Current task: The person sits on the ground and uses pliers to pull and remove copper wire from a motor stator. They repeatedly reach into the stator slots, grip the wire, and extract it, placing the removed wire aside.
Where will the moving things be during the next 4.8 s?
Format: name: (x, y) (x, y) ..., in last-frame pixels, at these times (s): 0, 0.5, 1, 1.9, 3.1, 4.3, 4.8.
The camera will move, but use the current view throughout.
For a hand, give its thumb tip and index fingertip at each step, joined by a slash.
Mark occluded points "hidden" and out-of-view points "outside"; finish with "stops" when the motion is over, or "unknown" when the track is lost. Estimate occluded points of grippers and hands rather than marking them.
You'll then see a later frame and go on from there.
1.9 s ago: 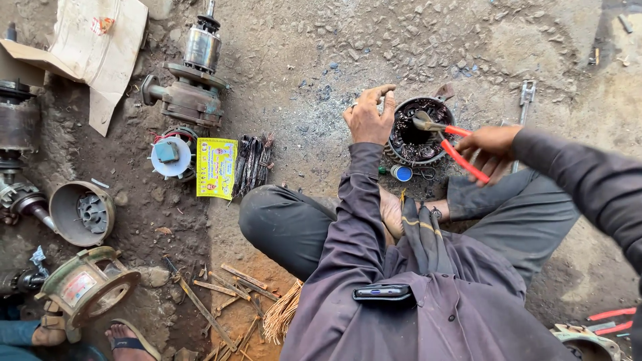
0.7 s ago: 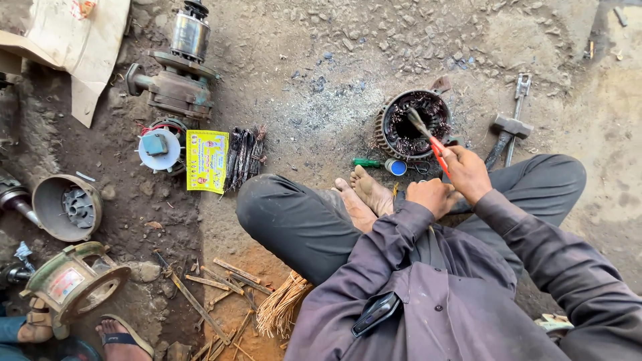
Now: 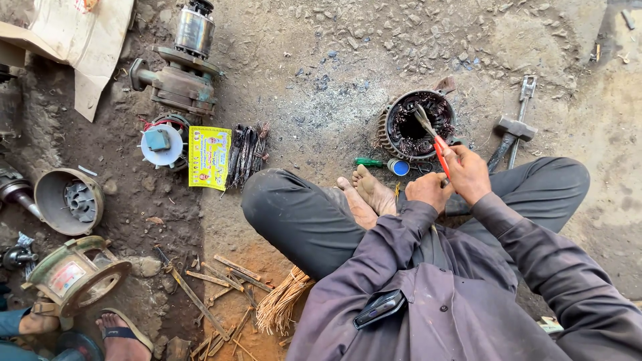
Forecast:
left hand: (457, 186)/(446, 183) (460, 185)/(441, 167) (461, 182)/(449, 162) (473, 181)/(454, 167) (454, 158)/(456, 157) (464, 139)/(466, 156) (463, 153)/(466, 162)
right hand: (448, 150)/(447, 152) (442, 175)/(439, 165) (443, 167)/(441, 152) (431, 156)/(448, 161) (442, 155)/(455, 156) (451, 163)/(448, 175) (449, 164)/(450, 171)

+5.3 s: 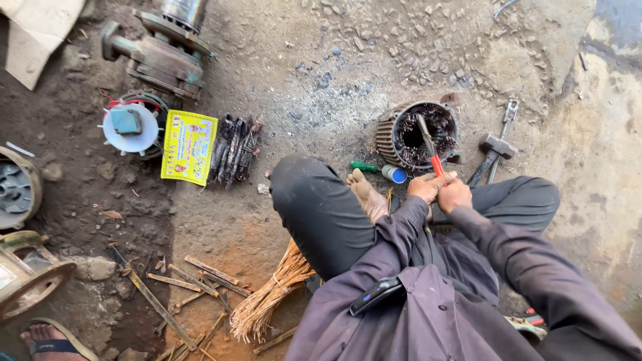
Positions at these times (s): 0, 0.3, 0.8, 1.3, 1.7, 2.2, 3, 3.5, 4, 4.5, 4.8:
red-handled cutting pliers: (433, 154) (445, 168) (434, 175) (427, 173) (422, 172) (428, 171) (434, 170) (490, 214) (459, 244) (529, 236) (594, 254)
left hand: (456, 171)/(452, 173) (456, 173)/(436, 169) (421, 118)/(419, 78) (405, 116)/(413, 93) (428, 141)/(430, 122) (438, 130)/(435, 113) (449, 138)/(452, 121) (461, 205)/(492, 188) (443, 217)/(468, 205) (389, 248)/(397, 231) (386, 233)/(393, 214)
right hand: (438, 173)/(444, 181) (432, 182)/(424, 175) (422, 193)/(417, 185) (419, 191)/(414, 188) (415, 192)/(410, 191) (419, 192)/(413, 190) (426, 193)/(421, 187) (476, 253)/(453, 231) (464, 287)/(456, 252) (493, 264)/(490, 236) (565, 260)/(569, 244)

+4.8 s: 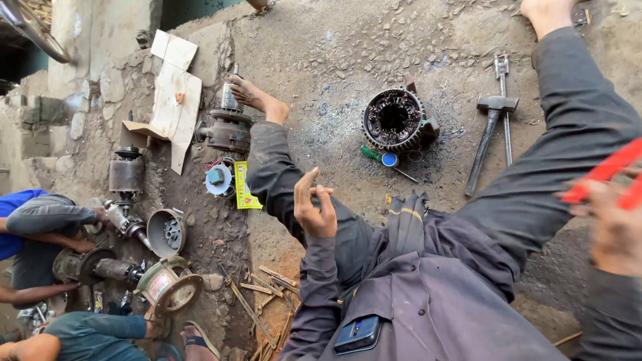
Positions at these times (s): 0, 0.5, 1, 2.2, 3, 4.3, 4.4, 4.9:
ribbed motor stator with copper windings: (394, 120) (394, 120) (394, 120) (425, 97) (431, 104) (414, 95) (414, 95) (416, 106)
left hand: (318, 185)/(314, 168) (359, 128)/(358, 115) (357, 127)/(355, 125) (401, 79)/(403, 68) (423, 64)/(428, 58) (367, 84)/(373, 82) (377, 70)/(382, 68) (389, 92)/(386, 86)
right hand: (573, 187)/(589, 170) (557, 229)/(570, 226) (567, 149)/(584, 135) (462, 57)/(456, 69) (454, 81)/(455, 83) (502, 99)/(490, 102) (491, 119)/(473, 125) (454, 109)/(437, 109)

